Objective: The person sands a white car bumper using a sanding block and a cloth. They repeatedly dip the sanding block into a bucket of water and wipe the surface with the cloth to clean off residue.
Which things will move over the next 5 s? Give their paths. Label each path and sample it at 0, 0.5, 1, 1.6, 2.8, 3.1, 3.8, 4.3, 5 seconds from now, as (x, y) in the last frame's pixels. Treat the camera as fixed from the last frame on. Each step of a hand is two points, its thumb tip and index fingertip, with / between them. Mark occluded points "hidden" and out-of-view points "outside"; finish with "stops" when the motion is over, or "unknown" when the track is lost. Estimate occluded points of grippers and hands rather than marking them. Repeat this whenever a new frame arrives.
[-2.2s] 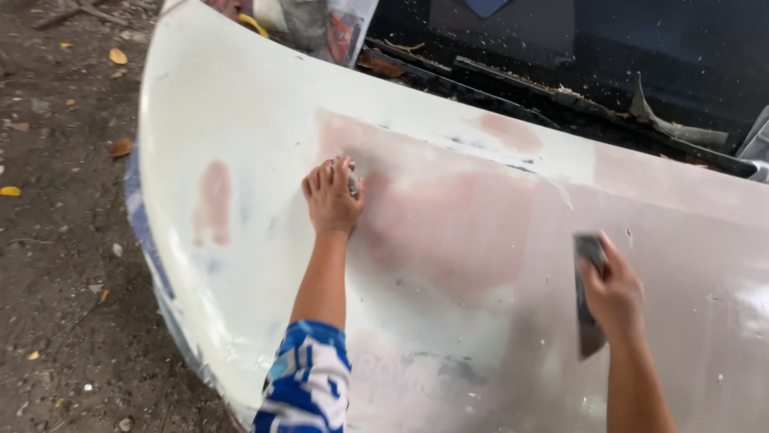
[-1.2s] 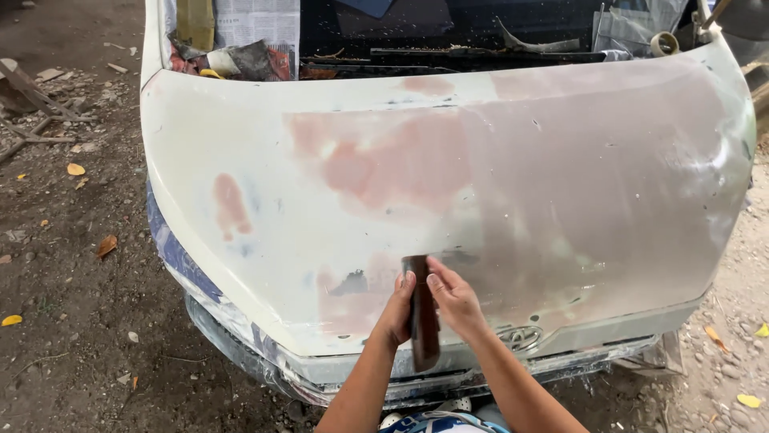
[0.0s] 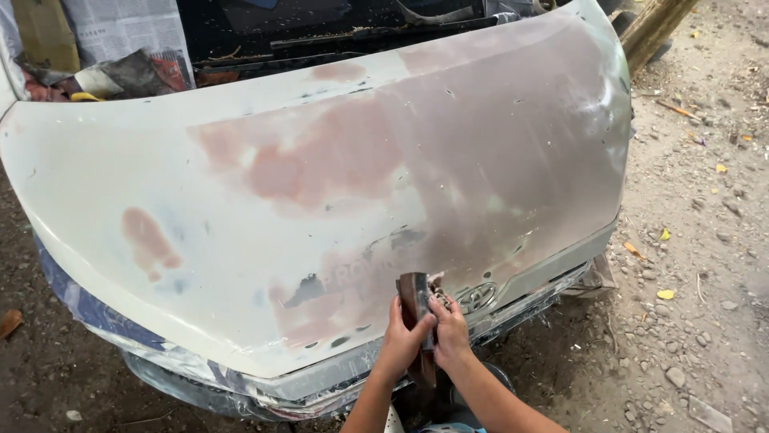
dark rectangular sanding block: (417, 322) (440, 306) (495, 293) (518, 309) (494, 277) (401, 269) (230, 181) (220, 150) hidden
crumpled gray cloth: (439, 292) (469, 305) (570, 304) (565, 331) (507, 269) (432, 257) (285, 194) stops
left hand: (425, 312)/(403, 293) (442, 299)/(435, 282) (483, 275)/(494, 277) (504, 295)/(517, 303) (492, 282)/(471, 267) (402, 263)/(386, 254) (228, 192)/(210, 188) (143, 195)/(95, 198) (149, 184)/(83, 182)
right hand: (435, 299)/(438, 290) (483, 312)/(478, 293) (615, 296)/(589, 280) (590, 321)/(577, 308) (512, 259)/(504, 250) (428, 255)/(423, 242) (261, 213)/(266, 185) (252, 179)/(244, 139) (54, 67)/(58, 43)

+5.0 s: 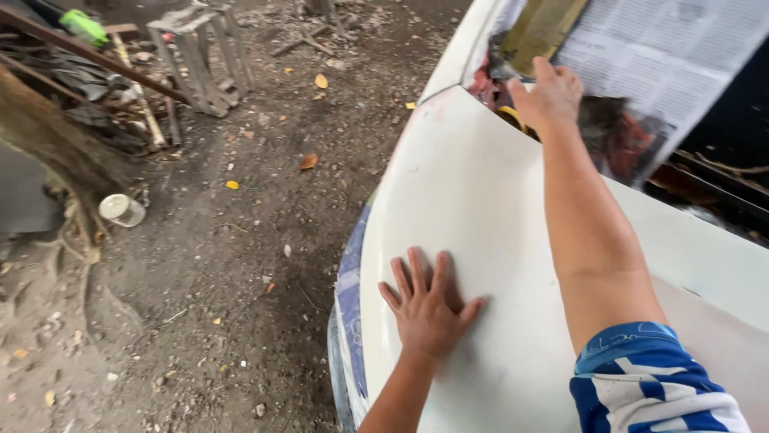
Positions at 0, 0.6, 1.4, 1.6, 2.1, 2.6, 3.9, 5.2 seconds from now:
olive-brown sandpaper sheet: (541, 34) (542, 38) outside outside outside outside hidden outside
left hand: (485, 298)/(439, 251) (478, 299)/(436, 253) outside/(476, 424) outside outside outside outside outside
right hand: (512, 83)/(537, 59) (555, 69)/(571, 53) outside outside outside outside outside outside

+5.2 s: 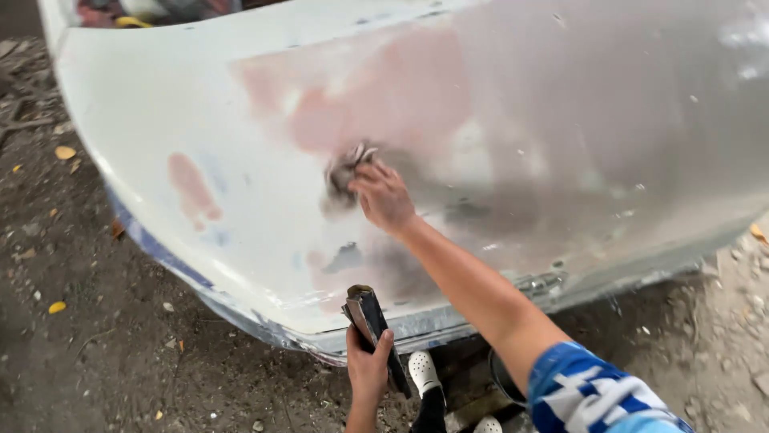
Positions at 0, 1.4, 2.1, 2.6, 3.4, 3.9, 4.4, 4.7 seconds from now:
dark rectangular sanding block: (375, 334) (546, 285) (548, 277) (570, 273) (548, 68) (519, 34) (530, 28) (579, 12)
crumpled gray cloth: (350, 176) (543, 296) (523, 300) (588, 295) (568, 36) (624, 94) (619, 91) (624, 87)
olive-brown sandpaper sheet: (365, 315) (548, 281) (551, 274) (574, 269) (534, 70) (526, 34) (537, 28) (585, 16)
left hand: (388, 333)/(365, 323) (551, 296)/(538, 283) (552, 289)/(539, 274) (569, 286)/(554, 259) (582, 76)/(577, 76) (527, 46)/(535, 20) (530, 46)/(547, 19) (573, 29)/(598, 0)
right hand: (364, 195)/(354, 184) (546, 294)/(562, 295) (532, 295)/(530, 290) (623, 289)/(609, 274) (618, 36)/(611, 21) (643, 93)/(651, 76) (644, 87)/(653, 71) (650, 81)/(657, 68)

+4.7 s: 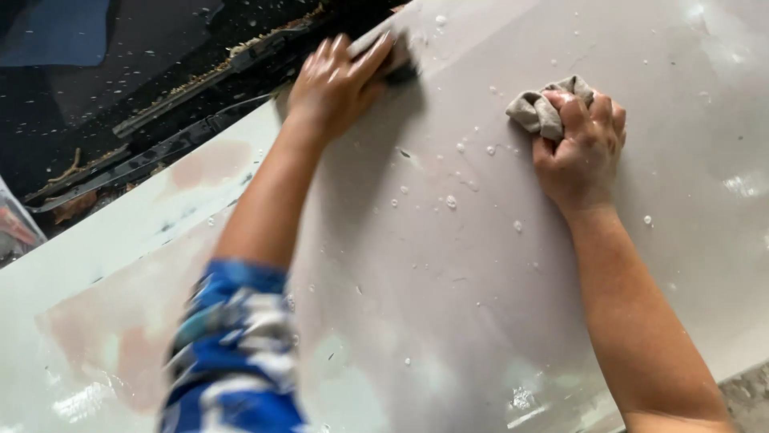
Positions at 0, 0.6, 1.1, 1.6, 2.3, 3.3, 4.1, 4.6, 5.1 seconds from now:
dark rectangular sanding block: (367, 66) (291, 108) (264, 104) (284, 107) (389, 33) (402, 22) (314, 101) (294, 118) (333, 95)
crumpled gray cloth: (544, 109) (554, 107) (557, 103) (549, 111) (546, 108) (560, 112) (571, 107) (571, 104) (575, 96)
olive-brown sandpaper sheet: (382, 65) (308, 104) (281, 94) (301, 93) (403, 25) (416, 15) (333, 92) (312, 108) (351, 88)
left hand: (378, 88)/(386, 37) (316, 129)/(312, 79) (287, 121)/(278, 71) (308, 115)/(300, 65) (407, 46)/outside (419, 35)/outside (332, 122)/(335, 73) (317, 132)/(319, 81) (352, 113)/(353, 63)
right hand: (543, 132)/(548, 109) (554, 131)/(559, 109) (556, 126)/(560, 102) (548, 131)/(552, 105) (533, 136)/(554, 111) (538, 132)/(560, 111) (554, 123)/(571, 105) (558, 121)/(575, 106) (564, 115)/(578, 98)

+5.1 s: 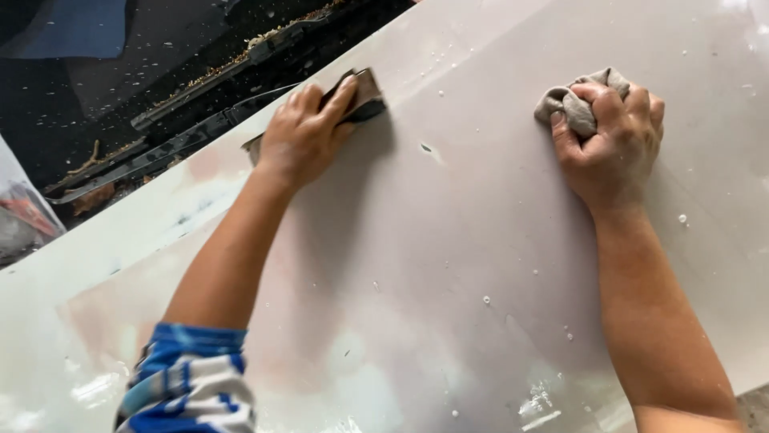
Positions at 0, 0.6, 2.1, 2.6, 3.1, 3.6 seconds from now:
dark rectangular sanding block: (330, 111) (339, 109) (334, 137) (335, 135) (364, 111) (407, 87)
olive-brown sandpaper sheet: (348, 103) (356, 100) (352, 130) (355, 124) (382, 103) (428, 79)
left hand: (350, 128)/(350, 79) (369, 119)/(348, 77) (357, 148)/(337, 116) (366, 143)/(341, 109) (394, 119)/(371, 86) (445, 93)/(424, 52)

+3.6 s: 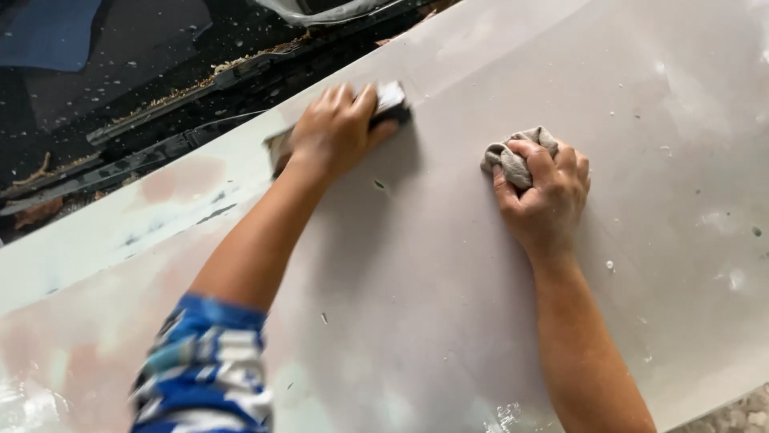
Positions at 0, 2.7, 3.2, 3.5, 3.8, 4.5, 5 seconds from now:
black plastic bucket: hidden (516, 392) (516, 392) (516, 392) (516, 392) (516, 392) (494, 407)
left hand: (392, 127)/(371, 87) (493, 412)/(461, 353) (401, 421)/(354, 380) unknown
right hand: (499, 168)/(513, 147) (613, 279)/(621, 274) unknown

